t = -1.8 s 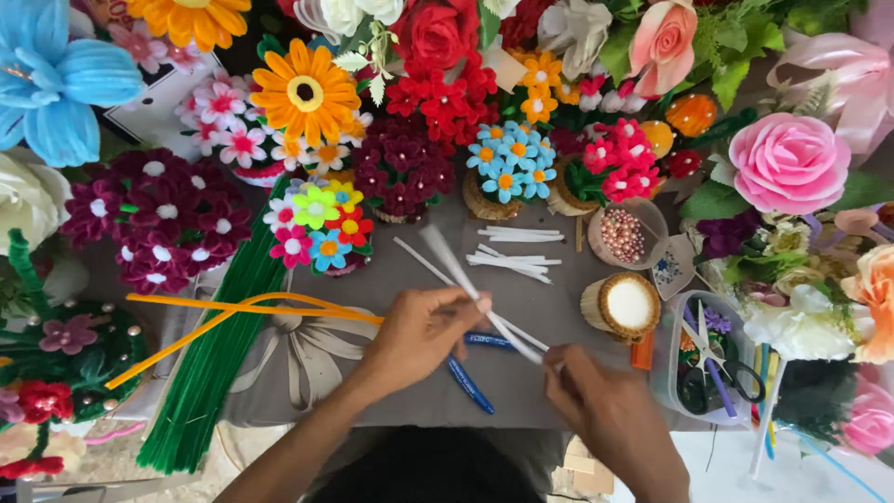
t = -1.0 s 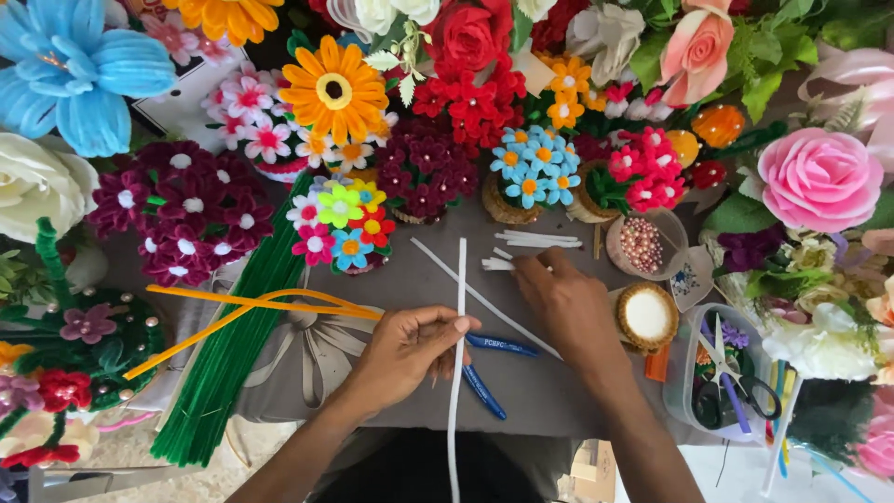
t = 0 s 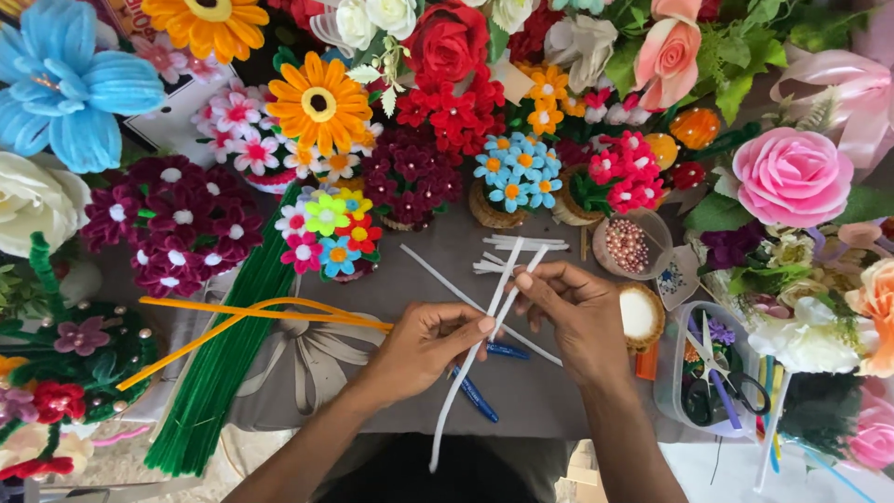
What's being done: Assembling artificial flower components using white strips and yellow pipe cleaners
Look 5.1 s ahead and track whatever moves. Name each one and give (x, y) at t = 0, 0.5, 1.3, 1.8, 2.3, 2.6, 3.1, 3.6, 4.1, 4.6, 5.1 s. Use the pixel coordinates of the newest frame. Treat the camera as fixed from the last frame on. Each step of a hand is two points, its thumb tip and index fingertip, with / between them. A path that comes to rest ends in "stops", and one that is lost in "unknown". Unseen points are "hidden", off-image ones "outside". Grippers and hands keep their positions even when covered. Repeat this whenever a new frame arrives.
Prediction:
long white pipe cleaner: (472, 349) (480, 355) (474, 352) (474, 351) (480, 349) (487, 337) (484, 336) (474, 333) (447, 332) (442, 328) (430, 313)
short white pipe cleaner piece: (521, 285) (525, 293) (532, 284) (530, 286) (537, 280) (546, 276) (546, 273) (544, 273) (535, 267) stops
blue-handled wire cutters: (475, 366) (475, 366) (475, 366) (475, 366) (475, 366) (475, 366) (475, 366) (475, 366) (475, 366) (466, 359) (501, 375)
left hand: (492, 323)/(497, 339) (500, 333)/(500, 353) (519, 299)/(524, 295) (520, 302)/(525, 294) (517, 306)/(523, 299) (508, 320)/(511, 313) (509, 313)/(510, 313) (501, 312)/(504, 310) (473, 314)/(476, 311) (468, 307)/(465, 314) (454, 297)/(452, 302)
right hand: (520, 278)/(519, 274) (525, 282)/(520, 282) (528, 277)/(521, 278) (528, 278)/(520, 282) (533, 269)/(526, 279) (551, 254)/(544, 269) (552, 253)/(546, 264) (551, 253)/(545, 262) (547, 262)/(549, 266) (472, 407)/(489, 341) (503, 415)/(510, 359)

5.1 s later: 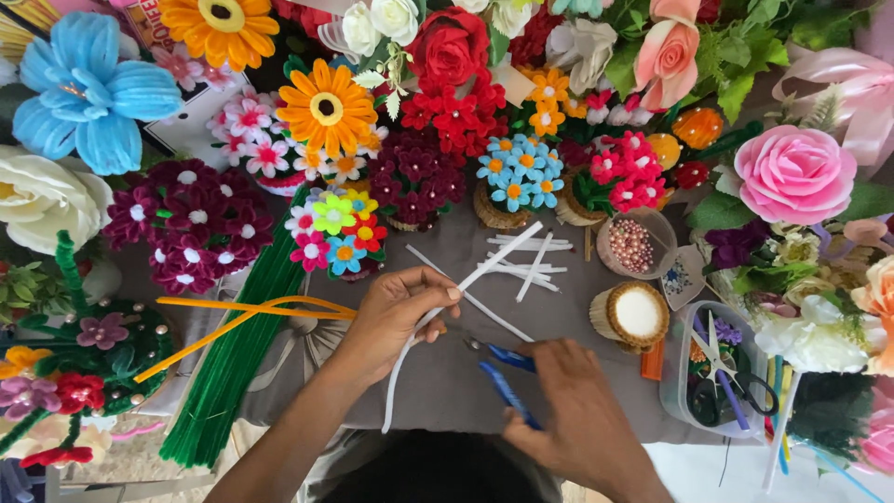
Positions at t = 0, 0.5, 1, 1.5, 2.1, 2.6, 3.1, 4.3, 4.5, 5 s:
long white pipe cleaner: (434, 310) (472, 307) (472, 305) (476, 305) (479, 305) (437, 327) (446, 346) (492, 322) stops
blue-handled wire cutters: (506, 373) (559, 337) (557, 330) (558, 328) (558, 325) (560, 320) (496, 366) (493, 360) stops
left hand: (459, 295)/(456, 299) (506, 286)/(507, 295) (508, 280)/(509, 288) (511, 284)/(512, 294) (514, 285)/(517, 294) (511, 279)/(511, 290) (469, 251)/(479, 253) (488, 256)/(502, 252) (491, 260)/(506, 253) (503, 254)/(508, 251)
right hand: (507, 412)/(514, 358) (557, 354)/(544, 328) (560, 343)/(546, 317) (558, 340)/(544, 320) (542, 327)/(549, 335) (544, 322)/(546, 327) (484, 376)/(509, 335) (508, 299)/(508, 333) (498, 298)/(501, 332) (491, 287)/(505, 331)

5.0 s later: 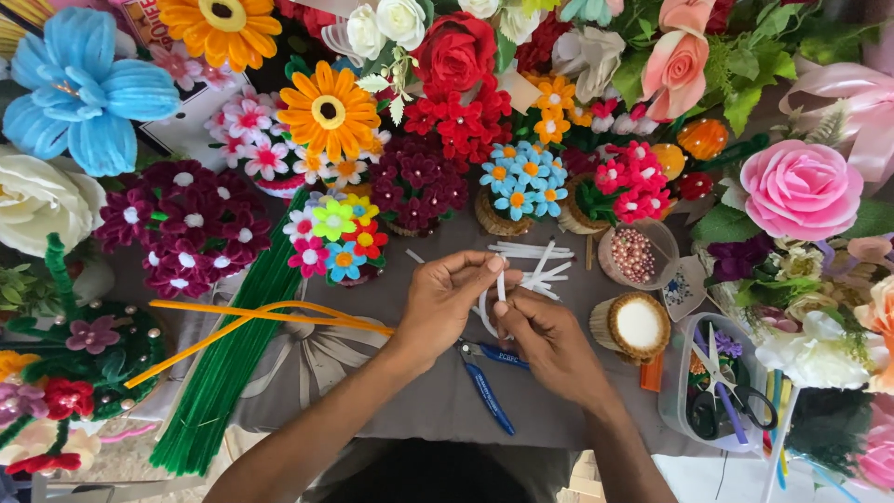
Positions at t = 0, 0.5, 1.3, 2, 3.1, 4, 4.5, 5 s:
long white pipe cleaner: (493, 330) (484, 327) (463, 330) (468, 332) (475, 313) (476, 278) (476, 277) (486, 272)
left hand: (506, 264)/(510, 261) (507, 264)/(514, 264) (516, 287)/(517, 274) (511, 271)/(515, 272) (508, 273)/(513, 271) (507, 271)/(514, 266) (506, 270)/(513, 265) (520, 284)/(519, 260)
right hand: (493, 298)/(506, 343) (491, 298)/(497, 343) (525, 273)/(517, 278) (518, 273)/(516, 272) (523, 270)/(520, 267) (522, 269)/(521, 266) (522, 272)/(521, 264) (531, 264)/(527, 262)

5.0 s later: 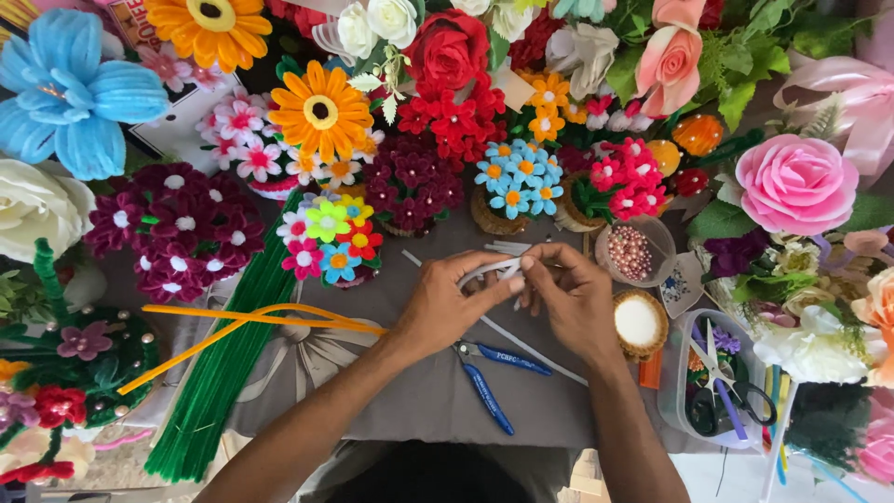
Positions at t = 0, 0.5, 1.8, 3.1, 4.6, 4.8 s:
long white pipe cleaner: (482, 271) (514, 266) (520, 260) (471, 288) (480, 268) (481, 269)
blue-handled wire cutters: (493, 372) (493, 372) (493, 372) (490, 357) (532, 312) (533, 317)
left hand: (516, 283)/(515, 259) (501, 283)/(508, 268) (482, 283)/(502, 275) (486, 260)/(493, 252) (490, 269)/(499, 256) (492, 269)/(499, 256)
right hand: (527, 262)/(524, 261) (548, 255)/(543, 256) (567, 251)/(560, 253) (482, 388)/(508, 339) (554, 316)/(518, 297) (555, 319)/(518, 301)

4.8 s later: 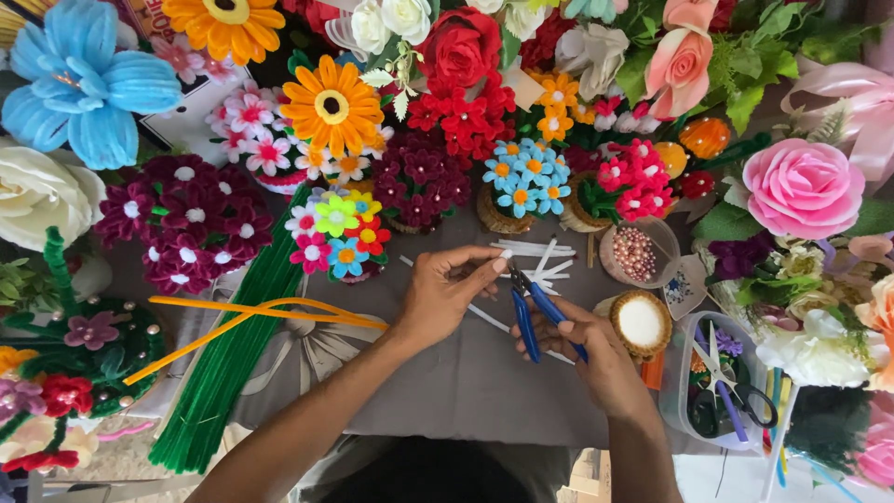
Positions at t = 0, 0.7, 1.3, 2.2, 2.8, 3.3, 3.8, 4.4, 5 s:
long white pipe cleaner: (489, 265) (491, 265) (491, 268) (490, 269) (485, 268) (480, 259) (491, 266) (506, 266) (508, 268)
blue-handled wire cutters: (539, 314) (540, 312) (543, 316) (546, 320) (545, 321) (505, 358) stops
right hand: (562, 317)/(524, 298) (562, 309)/(522, 301) (563, 312)/(525, 309) (561, 308)/(518, 316) (562, 313)/(523, 315) (499, 393)/(512, 332) (524, 307)/(531, 286) (518, 266)/(517, 262) (522, 264)/(519, 260)

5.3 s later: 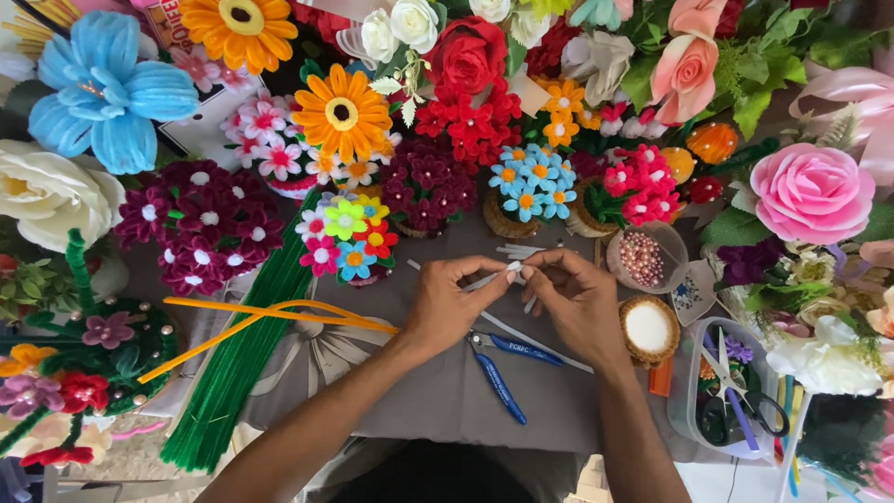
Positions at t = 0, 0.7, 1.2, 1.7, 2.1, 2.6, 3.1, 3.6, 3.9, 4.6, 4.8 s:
long white pipe cleaner: (511, 271) (516, 277) (515, 286) (511, 282) (512, 287) (524, 276) (530, 267) hidden hidden hidden hidden
left hand: (504, 276)/(510, 273) (510, 281)/(519, 278) (511, 285)/(521, 284) (500, 281)/(511, 282) (503, 286)/(514, 288) (502, 278)/(513, 269) (490, 271)/(500, 263) (495, 285)/(501, 277) (493, 286)/(497, 282) (501, 279)/(504, 271) (522, 285)/(526, 257)
right hand: (526, 273)/(524, 268) (533, 281)/(528, 277) (528, 290)/(527, 290) (524, 287)/(519, 276) (528, 289)/(518, 286) (552, 278)/(544, 269) (570, 272)/(567, 270) (561, 268)/(556, 257) (559, 294)/(549, 278) (567, 270)/(559, 259) (549, 278)/(545, 269)

